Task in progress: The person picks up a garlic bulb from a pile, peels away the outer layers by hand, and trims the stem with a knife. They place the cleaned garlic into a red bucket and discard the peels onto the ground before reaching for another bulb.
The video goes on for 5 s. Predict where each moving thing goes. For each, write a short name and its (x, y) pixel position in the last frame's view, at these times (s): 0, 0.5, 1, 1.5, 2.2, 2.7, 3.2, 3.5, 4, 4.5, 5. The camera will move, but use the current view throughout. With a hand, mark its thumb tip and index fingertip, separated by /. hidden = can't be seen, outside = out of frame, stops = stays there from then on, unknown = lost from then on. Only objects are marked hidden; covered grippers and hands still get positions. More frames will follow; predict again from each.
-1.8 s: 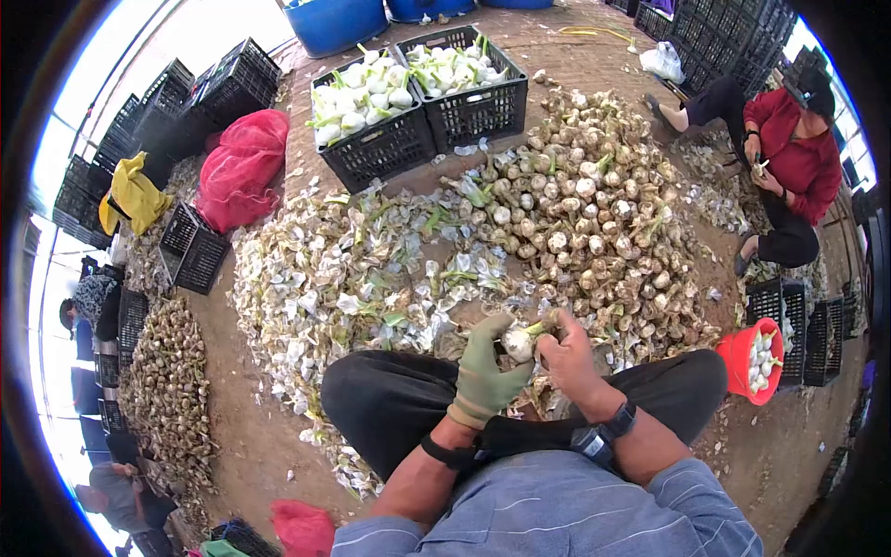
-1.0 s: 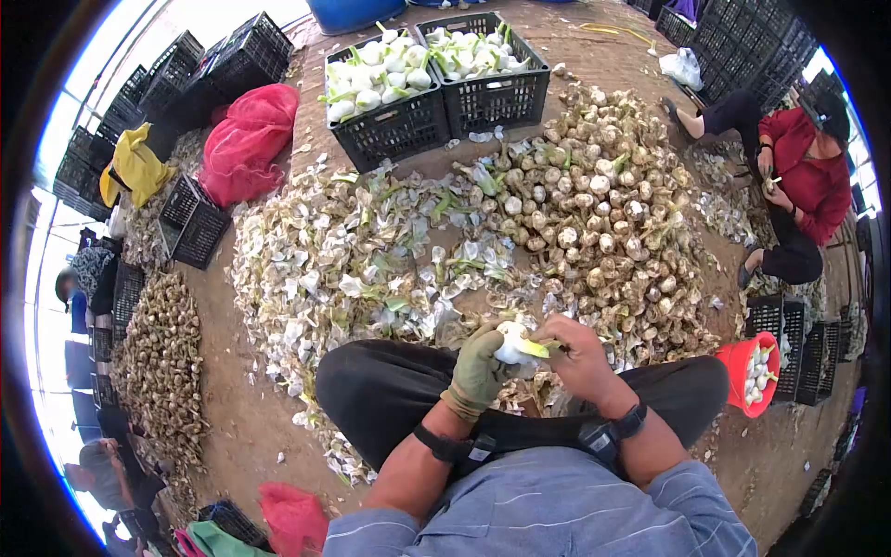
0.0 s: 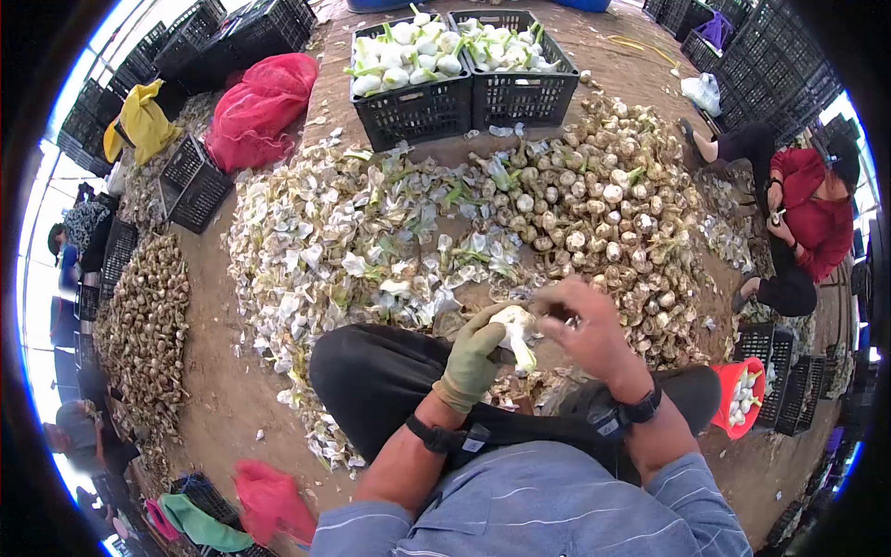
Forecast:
garlic bulb: (512, 327) (523, 334) (527, 328) (521, 334) (509, 320) (515, 310) (533, 36) hidden hidden hidden hidden
garlic bulb: hidden hidden hidden hidden hidden hidden hidden hidden (555, 281) (553, 284) (552, 347)
left hand: (502, 326)/(517, 301) (526, 341)/(536, 322) (532, 340)/(531, 315) (529, 346)/(531, 323) (508, 329)/(516, 305) (496, 307)/(508, 302) (495, 297)/(502, 294) (489, 290)/(496, 283) (515, 286)/(515, 281) (538, 295)/(536, 287) (555, 366)/(554, 321)
right hand: (537, 322)/(537, 300) (547, 330)/(552, 321) (544, 333)/(543, 311) (551, 331)/(548, 321) (612, 271)/(610, 259) (507, 317)/(502, 287) (578, 106)/(574, 109) (598, 248)/(599, 260) (561, 298)/(556, 289) (555, 303)/(556, 266) (570, 345)/(570, 329)

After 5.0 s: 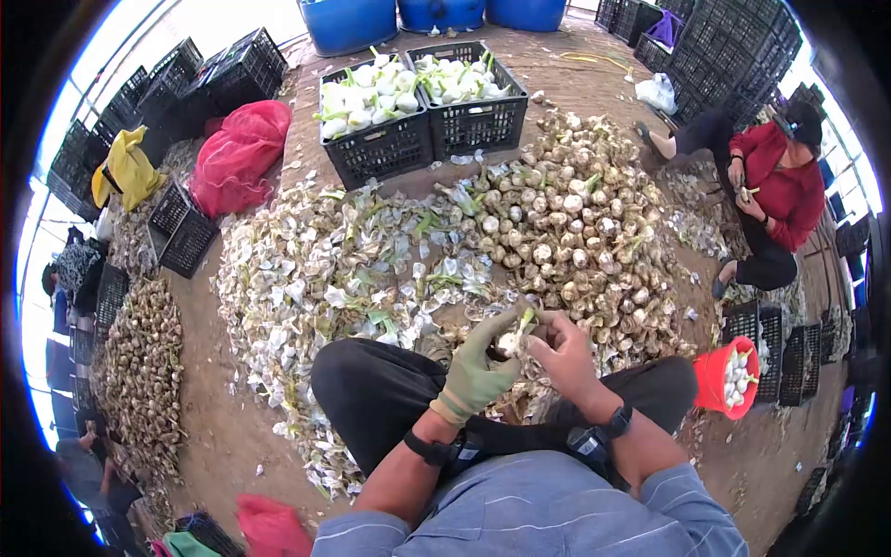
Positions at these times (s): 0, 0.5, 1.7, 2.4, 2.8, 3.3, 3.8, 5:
garlic bulb: (512, 343) (521, 355) (507, 340) (492, 356) (498, 357) (502, 349) (500, 351) (505, 373)
left hand: (517, 359)/(512, 318) (524, 370)/(528, 328) (501, 334)/(512, 322) (482, 337)/(505, 338) (492, 334)/(505, 350) (484, 324)/(511, 337) (509, 362)/(511, 337) (513, 380)/(513, 358)
right hand: (529, 338)/(528, 324) (533, 350)/(535, 348) (527, 348)/(525, 331) (549, 332)/(549, 306) (512, 359)/(515, 346) (534, 338)/(538, 331) (523, 351)/(518, 330) (519, 363)/(522, 355)

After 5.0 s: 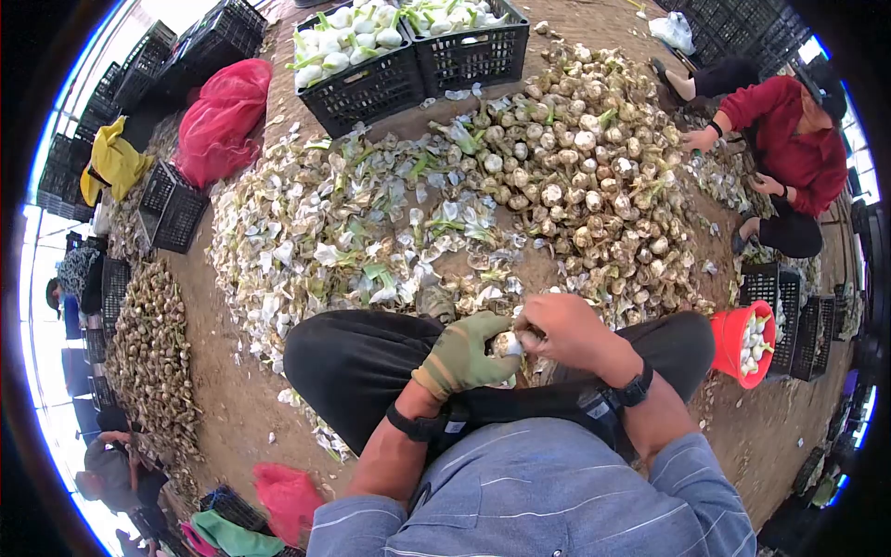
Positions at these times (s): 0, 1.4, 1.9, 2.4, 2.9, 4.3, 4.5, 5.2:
garlic bulb: (507, 345) (509, 336) (503, 313) (480, 2) hidden hidden hidden hidden
garlic bulb: hidden hidden hidden hidden (590, 224) (540, 298) (528, 299) (513, 301)
left hand: (516, 355)/(517, 327) (525, 348)/(517, 326) (494, 295)/(508, 320) (515, 288)/(524, 292) (521, 287)/(524, 280) (527, 329)/(516, 287) (526, 337)/(513, 289) (500, 311)/(503, 289)
right hand: (523, 334)/(527, 324) (537, 320)/(526, 306) (514, 322)/(519, 305) (534, 25)/(521, 34) (595, 220)/(602, 217) (549, 292)/(553, 269) (537, 295)/(542, 269) (526, 295)/(521, 288)

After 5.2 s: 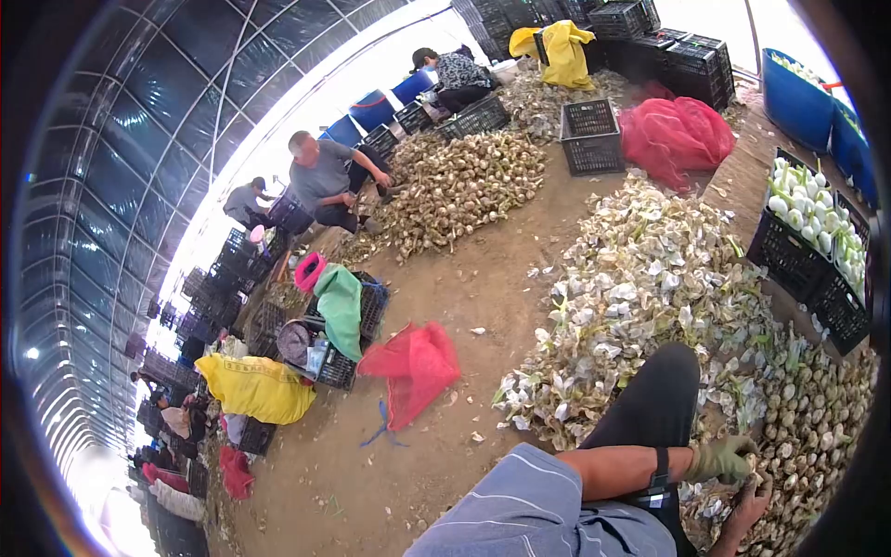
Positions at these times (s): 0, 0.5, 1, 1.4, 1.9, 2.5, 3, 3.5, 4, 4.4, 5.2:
garlic bulb: (749, 471) (744, 485) (750, 471) (745, 482) (749, 477) (751, 467) (744, 474) (748, 468) (746, 458) (747, 454) (749, 447)
left hand: (744, 467)/(752, 460) (750, 473)/(758, 467) (753, 468)/(759, 471) (749, 476)/(744, 483) (750, 485)/(763, 469) (747, 466)/(761, 461) (742, 480)/(758, 466) (754, 458)/(761, 461) (753, 445)/(763, 447) (755, 438)/(765, 447) (756, 434)/(767, 437)
right hand: (758, 475)/(754, 471) (748, 493)/(759, 478) (769, 492)/(789, 475) (750, 493)/(753, 493) (753, 489)/(754, 488) (767, 487)/(764, 479) (752, 485)/(750, 486) (760, 484)/(755, 480) (756, 477)/(762, 470) (749, 488)/(746, 489) (743, 467)/(742, 467)

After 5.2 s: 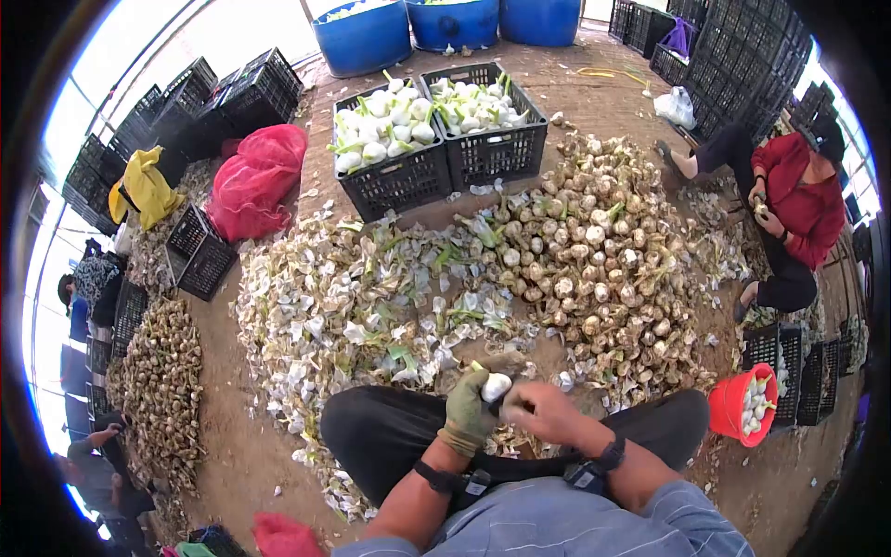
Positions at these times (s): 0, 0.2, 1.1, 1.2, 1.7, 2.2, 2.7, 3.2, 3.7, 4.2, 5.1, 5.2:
garlic bulb: hidden hidden hidden (629, 289) (594, 291) (558, 386) (578, 405) (586, 418) (576, 404) (589, 404) (550, 400) (545, 402)
left hand: (488, 373)/(505, 359) (485, 362)/(498, 345) (513, 350)/(517, 341) (520, 348)/(524, 341) (545, 348)/(546, 340) (572, 400)/(562, 364) (584, 423)/(581, 389) (590, 428)/(591, 394) (573, 417)/(568, 391) (585, 405)/(597, 390) (551, 406)/(560, 388) (549, 407)/(556, 393)
right hand: (506, 413)/(510, 407) (511, 390)/(509, 378) (601, 314)/(608, 322) (616, 303)/(623, 298) (591, 296)/(596, 289) (576, 388)/(580, 367) (583, 408)/(586, 382) (594, 425)/(592, 388) (589, 411)/(591, 390) (609, 398)/(610, 387) (567, 413)/(571, 397) (566, 415)/(569, 404)

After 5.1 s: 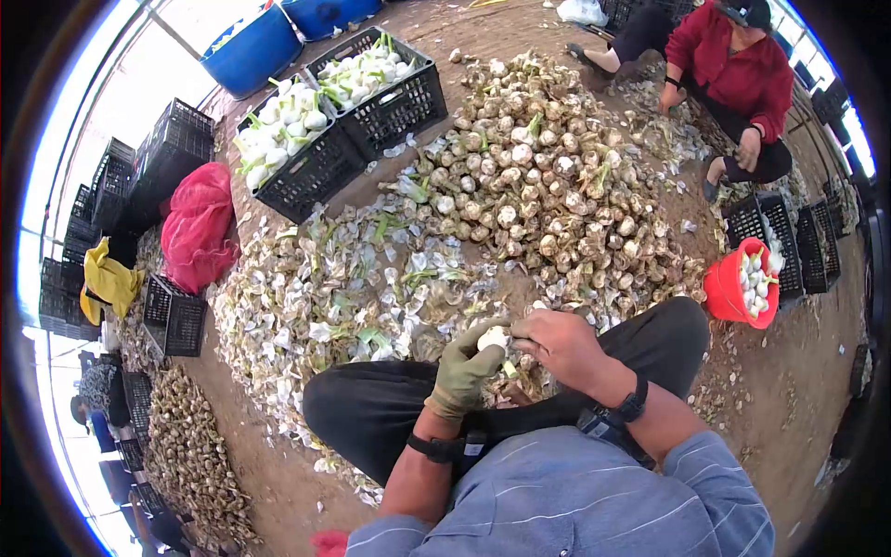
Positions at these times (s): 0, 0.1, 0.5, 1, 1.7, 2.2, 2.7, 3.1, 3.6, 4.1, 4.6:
garlic bulb: (494, 341) (492, 345) (495, 338) (479, 370) (486, 359) (486, 332) (462, 344) (477, 339) (478, 335) (490, 328) (362, 74)
left hand: (498, 347)/(506, 325) (498, 349)/(505, 331) (485, 337)/(499, 320) (460, 363)/(492, 344) (474, 358)/(495, 338) (474, 342)/(488, 312) (442, 339)/(468, 315) (462, 330)/(469, 318) (447, 326)/(455, 310) (462, 323)/(472, 319) (463, 323)/(465, 312)
right hand: (516, 351)/(516, 332) (519, 352)/(518, 340) (520, 342)/(521, 335) (558, 289)/(543, 296) (504, 353)/(505, 350) (510, 331)/(505, 330) (554, 308)/(536, 309) (493, 342)/(489, 319) (495, 329)/(491, 324) (511, 311)/(503, 316) (418, 109)/(413, 116)

